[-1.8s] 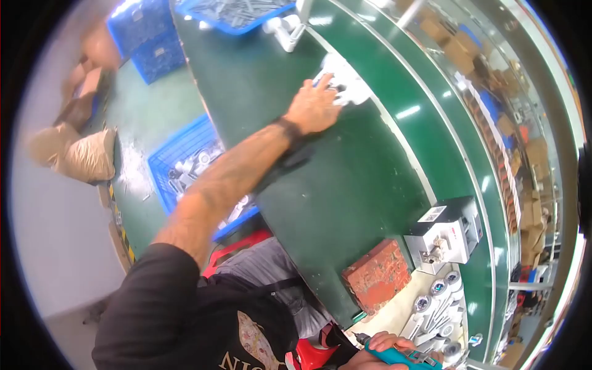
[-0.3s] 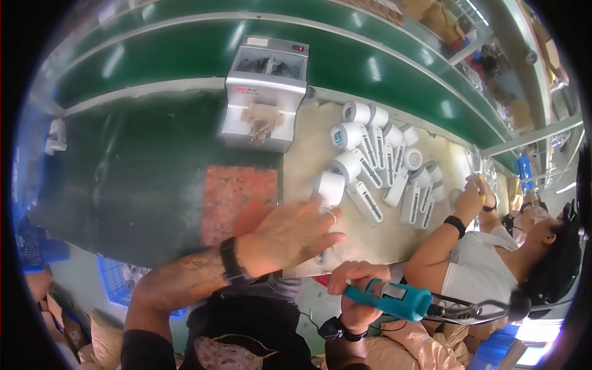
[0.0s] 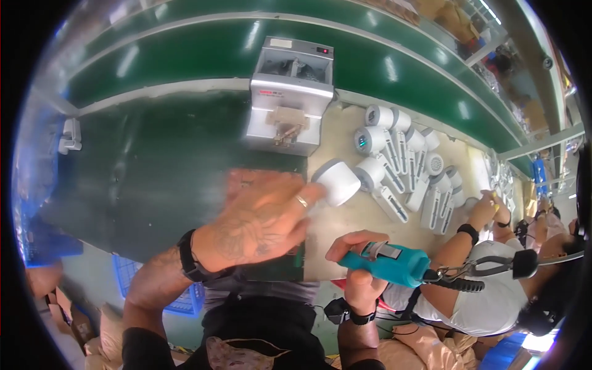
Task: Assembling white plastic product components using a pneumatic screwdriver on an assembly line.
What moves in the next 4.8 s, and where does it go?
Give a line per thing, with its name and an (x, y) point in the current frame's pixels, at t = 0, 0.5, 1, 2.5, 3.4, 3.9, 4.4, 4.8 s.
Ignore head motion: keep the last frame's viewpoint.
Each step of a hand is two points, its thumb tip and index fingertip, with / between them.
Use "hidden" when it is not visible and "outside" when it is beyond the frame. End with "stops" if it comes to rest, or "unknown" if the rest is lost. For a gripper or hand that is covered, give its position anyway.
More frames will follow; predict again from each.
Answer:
teal electric screwdriver: (385, 263) (384, 241) (335, 78) (343, 143) (359, 176) (363, 178) (364, 181) (357, 179)
white handheld fan: (324, 189) (301, 201) (294, 193) (297, 197) (299, 192) (299, 191) (297, 192) (289, 192)
left hand: (303, 218)/(320, 192) (288, 211)/(290, 189) (287, 209)/(292, 178) (289, 208)/(291, 181) (284, 200)/(290, 179) stops
right hand: (356, 273)/(353, 233) (367, 258)/(344, 204) (310, 68)/(303, 71) (318, 141)/(316, 139) (337, 184)/(325, 152) (346, 187)/(331, 157) (358, 192)/(332, 163) (313, 190)/(314, 174)

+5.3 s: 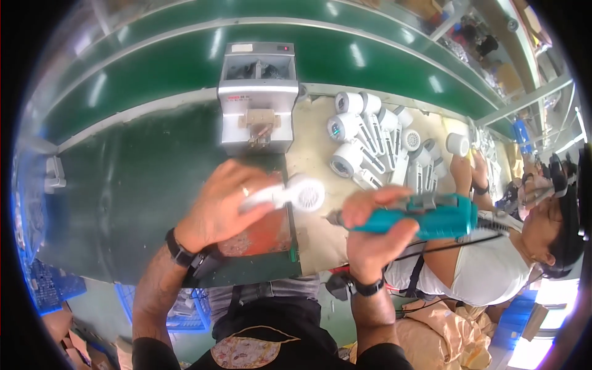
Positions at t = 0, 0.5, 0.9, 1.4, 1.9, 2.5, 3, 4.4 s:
teal electric screwdriver: (416, 218) (410, 241) (410, 243) (384, 244) (362, 227) (314, 84) (302, 106) (294, 82)
white handheld fan: (287, 195) (123, 181) (107, 182) stops
white handheld fan: (356, 169) (356, 169) (356, 169) (331, 177) (285, 207) (278, 196) (275, 200) (269, 198)
left hand: (265, 204)/(272, 181) (121, 205)/(114, 187) (357, 207)/(361, 175) (322, 216)/(335, 191) (274, 218)/(276, 199) (274, 207)/(275, 181) (272, 215)/(271, 182) (272, 213)/(272, 183)
right hand: (421, 230)/(376, 192) (396, 262)/(372, 222) (399, 261)/(378, 224) (367, 263)/(349, 224) (340, 248)/(323, 207) (293, 73)/(279, 75) (275, 109)/(270, 107) (269, 83)/(266, 83)

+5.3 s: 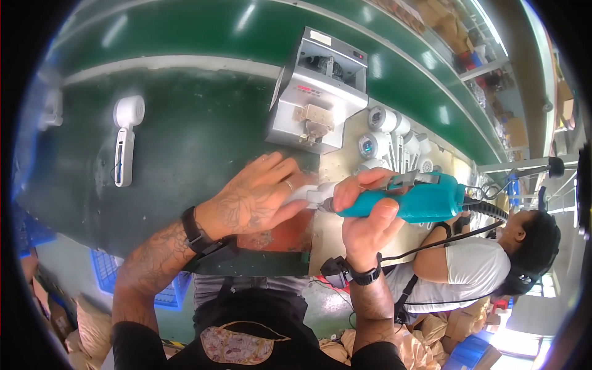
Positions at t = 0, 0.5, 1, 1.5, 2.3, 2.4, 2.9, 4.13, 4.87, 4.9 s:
teal electric screwdriver: (403, 200) (382, 204) (411, 232) (415, 265) (413, 273) (405, 265) (379, 248) (383, 98) (399, 171) (398, 171)
white handheld fan: (313, 195) (304, 199) (315, 212) (152, 125) (142, 133) stops
white handheld fan: (383, 183) (383, 183) (383, 183) (383, 183) (372, 199) (367, 207) (327, 207) (305, 198) (315, 199) (315, 199)
left hand: (300, 204)/(313, 180) (294, 207)/(314, 180) (296, 220)/(314, 204) (144, 151)/(140, 129) (364, 228)/(368, 208) (343, 232)/(361, 213) (307, 213)/(320, 194) (303, 210)/(315, 184) stops
right hand: (391, 211)/(361, 173) (355, 205)/(340, 193) (401, 246)/(373, 211) (407, 282)/(382, 243) (402, 287)/(384, 248) (395, 282)/(375, 243) (366, 266)/(344, 225) (363, 92)/(344, 85) (385, 180)/(358, 150) (382, 179)/(357, 151)

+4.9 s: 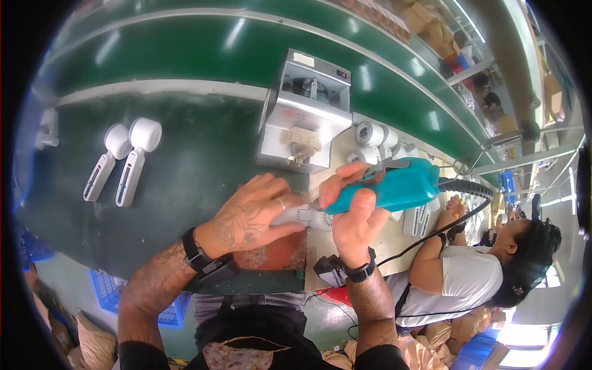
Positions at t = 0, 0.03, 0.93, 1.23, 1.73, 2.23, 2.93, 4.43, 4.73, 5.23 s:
teal electric screwdriver: (383, 188) (382, 188) (377, 130) (362, 129) (392, 218) (371, 221) (410, 272) (376, 254) (394, 252) (388, 124)
white handheld fan: (305, 217) (305, 217) (302, 214) (302, 215) (305, 214) (293, 216) (269, 228) (155, 163) stops
white handheld fan: (368, 173) (368, 173) (368, 173) (368, 173) (368, 173) (368, 173) (368, 173) (312, 222) (309, 220) (304, 216)
left hand: (296, 228)/(302, 203) (296, 229)/(303, 203) (294, 228)/(302, 202) (291, 228)/(301, 203) (291, 222)/(303, 200) (289, 224)/(306, 201) (257, 244)/(261, 228) (298, 227)/(310, 208) (299, 227)/(302, 207) (298, 230)/(298, 208)
right hand: (368, 199)/(344, 169) (366, 198)/(343, 170) (359, 126)/(339, 113) (346, 125)/(326, 124) (387, 236)/(352, 192) (348, 234)/(331, 209) (402, 289)/(371, 248) (350, 261)/(344, 234) (389, 271)/(358, 227) (379, 115)/(349, 107)

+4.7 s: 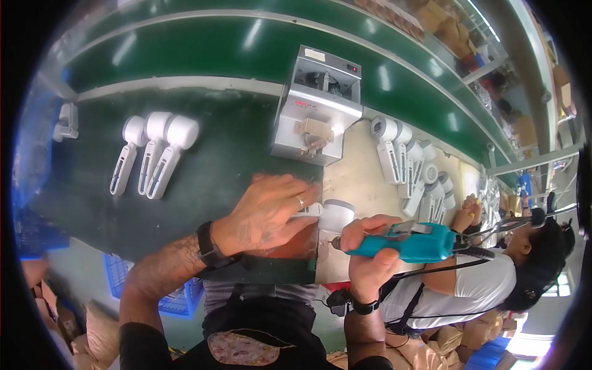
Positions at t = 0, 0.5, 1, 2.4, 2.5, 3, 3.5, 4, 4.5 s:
teal electric screwdriver: (401, 243) (392, 113) (384, 150) (380, 119) (373, 119) (398, 203) (386, 210) (388, 211) (404, 283)
white handheld fan: (320, 212) (314, 209) (315, 210) (308, 209) (309, 209) (313, 208) (312, 210) (311, 213) (317, 217)
left hand: (310, 219)/(313, 199) (309, 222)/(309, 200) (305, 221)/(309, 196) (305, 221)/(311, 195) (306, 221)/(313, 195) (303, 217)/(313, 194) (300, 217)/(311, 197) (299, 219)/(311, 202) (299, 224)/(308, 207)
right hand: (394, 260)/(367, 218) (381, 104)/(356, 99) (365, 150)/(343, 136) (361, 109)/(345, 105) (357, 109)/(341, 107) (392, 215)/(362, 177) (371, 223)/(351, 191) (367, 222)/(348, 200) (402, 304)/(384, 260)

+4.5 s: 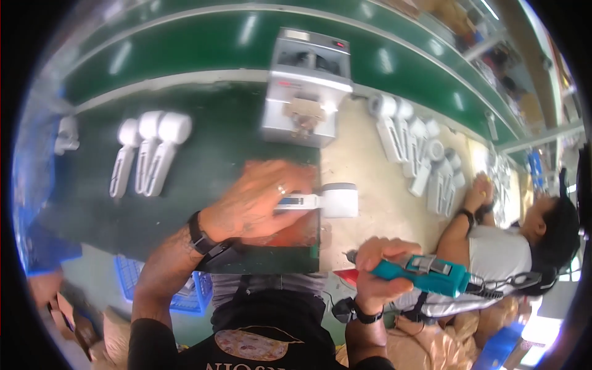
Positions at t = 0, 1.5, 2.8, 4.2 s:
teal electric screwdriver: (414, 271) (421, 255) (424, 233) (395, 159)
white handheld fan: (318, 201) (176, 152) stops
white handheld fan: (386, 125) (386, 125) (327, 197) (317, 195)
left hand: (300, 210)/(309, 192) (295, 163)/(290, 134) (312, 209)/(317, 185) (308, 211)/(315, 178)
right hand: (412, 294)/(393, 246) (407, 270)/(387, 232) (410, 244)/(386, 199) (381, 167)/(357, 140)

